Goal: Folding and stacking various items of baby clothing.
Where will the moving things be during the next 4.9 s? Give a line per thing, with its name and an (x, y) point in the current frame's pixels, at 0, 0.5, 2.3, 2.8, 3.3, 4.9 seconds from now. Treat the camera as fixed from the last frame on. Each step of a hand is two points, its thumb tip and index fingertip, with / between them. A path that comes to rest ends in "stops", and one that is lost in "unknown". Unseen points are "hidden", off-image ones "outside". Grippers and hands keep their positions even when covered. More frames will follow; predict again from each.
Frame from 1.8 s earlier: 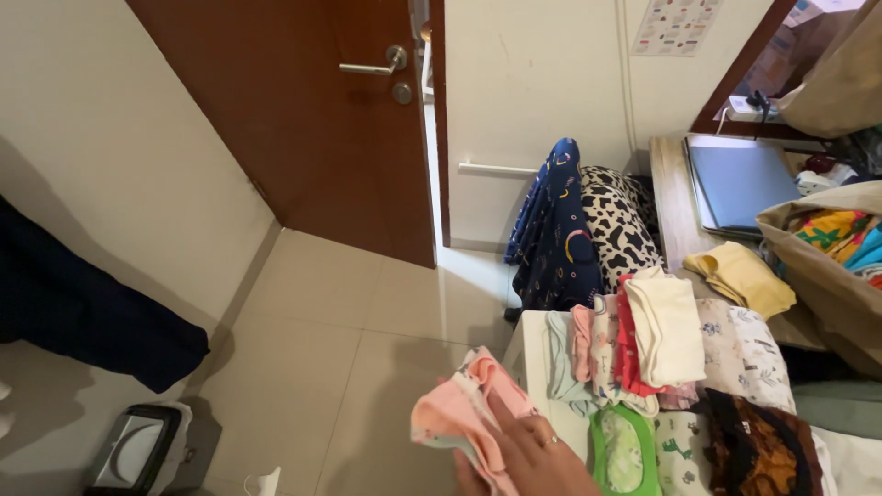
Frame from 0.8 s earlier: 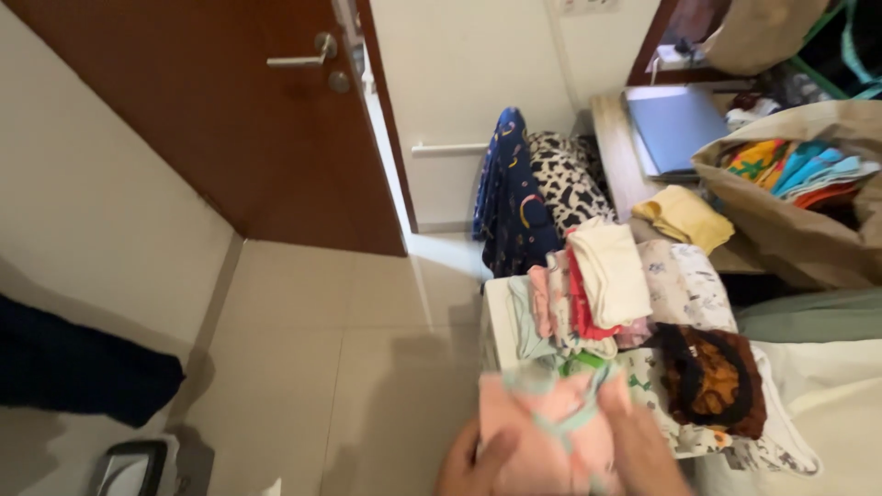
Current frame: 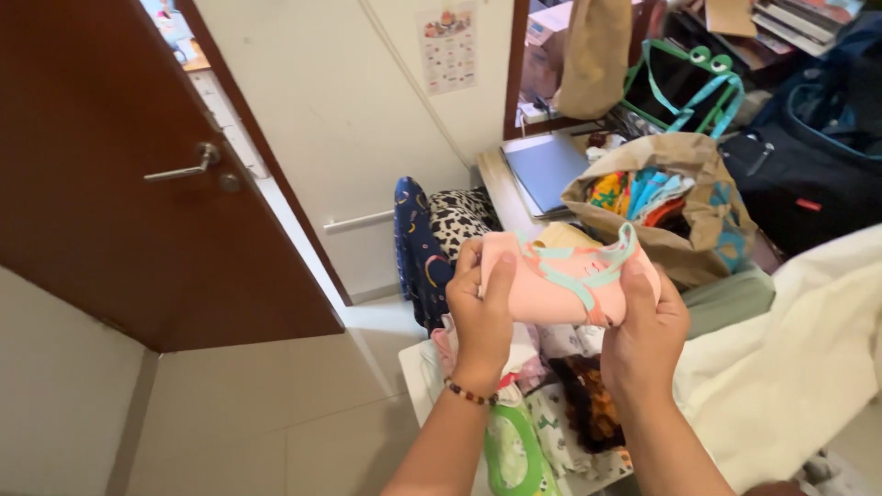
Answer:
pink baby top with mint trim: (565, 280) (587, 424) (461, 415) stops
white baby shorts with grey print: hidden hidden outside outside outside (728, 398)
left hand: (507, 259)/(516, 269) (532, 451)/(511, 367) unknown
right hand: (637, 266)/(617, 251) (630, 380)/(627, 361) outside outside outside (730, 373)/(711, 342)

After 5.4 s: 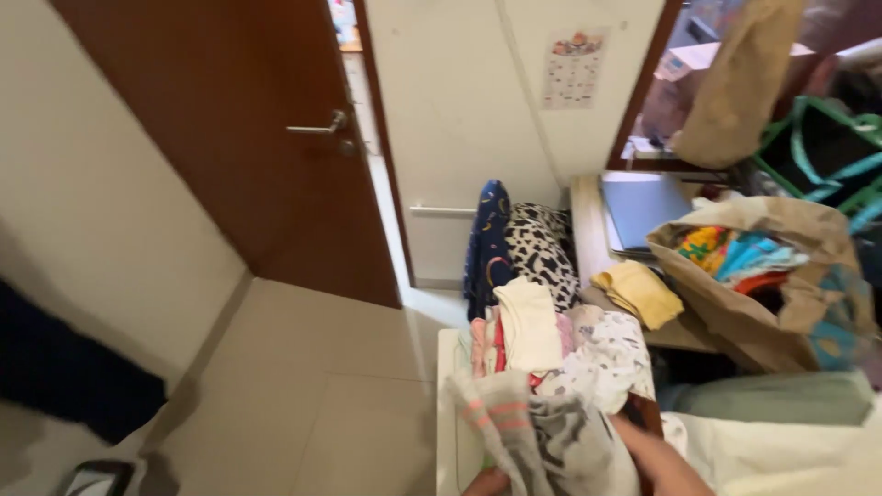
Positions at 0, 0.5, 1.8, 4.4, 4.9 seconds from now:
grey strawberry-print baby shirt: (551, 441) (629, 433) (597, 435) (570, 442) (571, 449)
right hand: (607, 426)/(608, 379) (741, 430)/(718, 399) (718, 468)/(718, 434) outside/(614, 488) (594, 341)/(603, 346)

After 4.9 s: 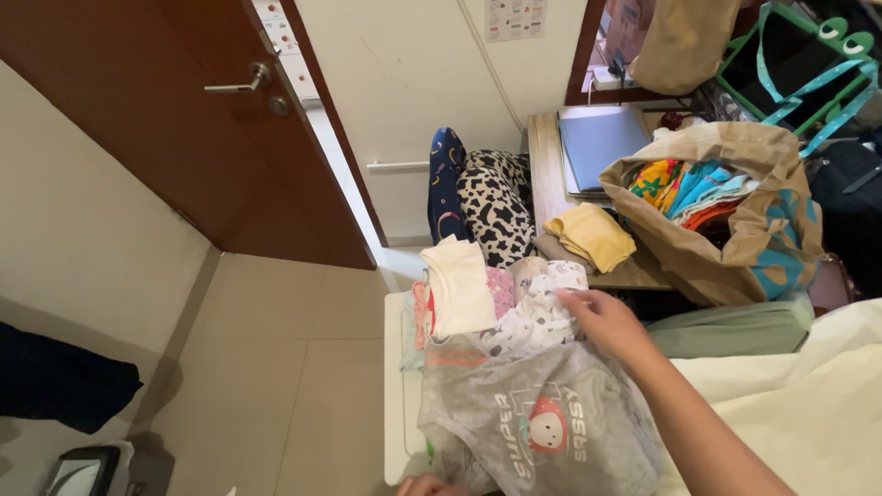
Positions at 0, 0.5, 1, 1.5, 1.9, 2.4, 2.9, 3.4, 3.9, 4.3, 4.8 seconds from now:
grey strawberry-print baby shirt: (537, 417) (537, 417) (523, 421) (517, 418) (519, 428) (507, 427) stops
white baby shorts with grey print: (535, 322) (544, 308) (729, 350) (656, 426) (675, 451) (684, 419) (650, 342) (641, 332) (659, 362) (637, 396) (600, 399)
right hand: (561, 306)/(574, 309) (566, 292)/(556, 275) (769, 312)/(735, 305) (617, 419)/(626, 415) (638, 432)/(641, 418) (700, 427)/(679, 365) (673, 376)/(665, 328) (658, 339)/(645, 307) (698, 375)/(640, 350) (651, 375)/(626, 367) (636, 422)/(591, 442)

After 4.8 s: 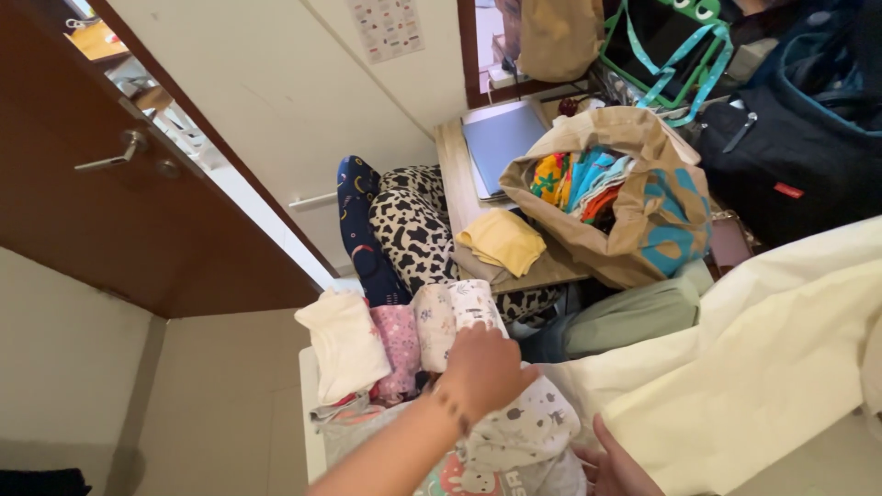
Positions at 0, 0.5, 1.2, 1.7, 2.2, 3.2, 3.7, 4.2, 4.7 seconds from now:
grey strawberry-print baby shirt: (455, 466) (455, 466) (455, 466) (455, 466) (455, 466) (457, 447) (451, 417) (458, 418) (457, 435)
white baby shorts with grey print: (524, 424) (524, 415) (531, 423) (509, 425) (544, 372) (432, 341) stops
left hand: (538, 380)/(507, 368) (550, 376)/(543, 367) (532, 373)/(558, 378) (386, 399)/(391, 398) (353, 427)/(352, 422) (358, 380)/(352, 372) (357, 337)/(330, 328) (326, 348)/(334, 336) (330, 417)/(340, 413)
right hand: (593, 422)/(557, 449) (583, 416)/(577, 396) (599, 445)/(608, 425) (541, 441)/(546, 395) (551, 322)/(537, 293) (554, 382)/(561, 379) (523, 342)/(515, 314) (559, 349)/(562, 339) (572, 368)/(570, 360)

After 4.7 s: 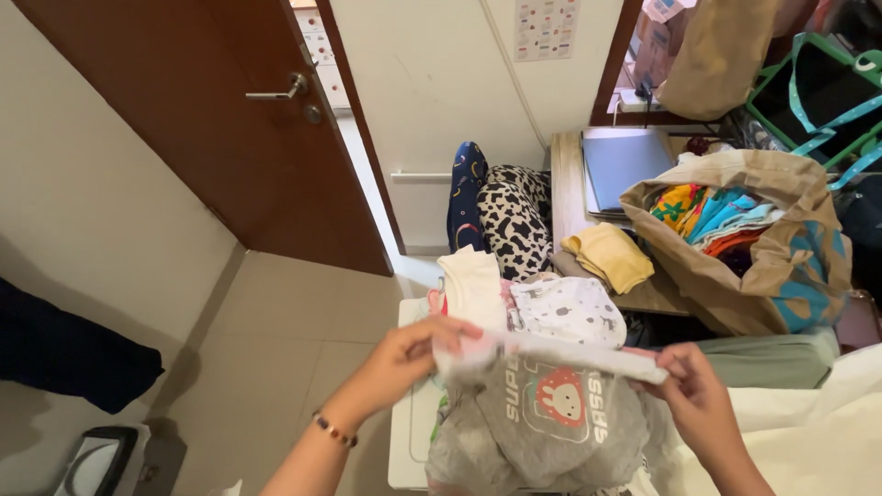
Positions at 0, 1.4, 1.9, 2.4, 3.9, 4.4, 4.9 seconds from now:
grey strawberry-print baby shirt: (540, 411) (523, 414) (524, 423) (536, 427) (539, 407) stops
white baby shorts with grey print: (565, 311) (565, 311) (565, 311) (565, 311) (576, 316) (653, 329) (640, 364)
left hand: (440, 361)/(454, 359) (427, 343)/(410, 358) (437, 484)/(428, 482) (434, 495)/(425, 491) (530, 429)/(517, 394) (610, 376)/(639, 329) (639, 414)/(656, 387)
right hand: (662, 375)/(664, 366) (625, 362)/(634, 353) unknown

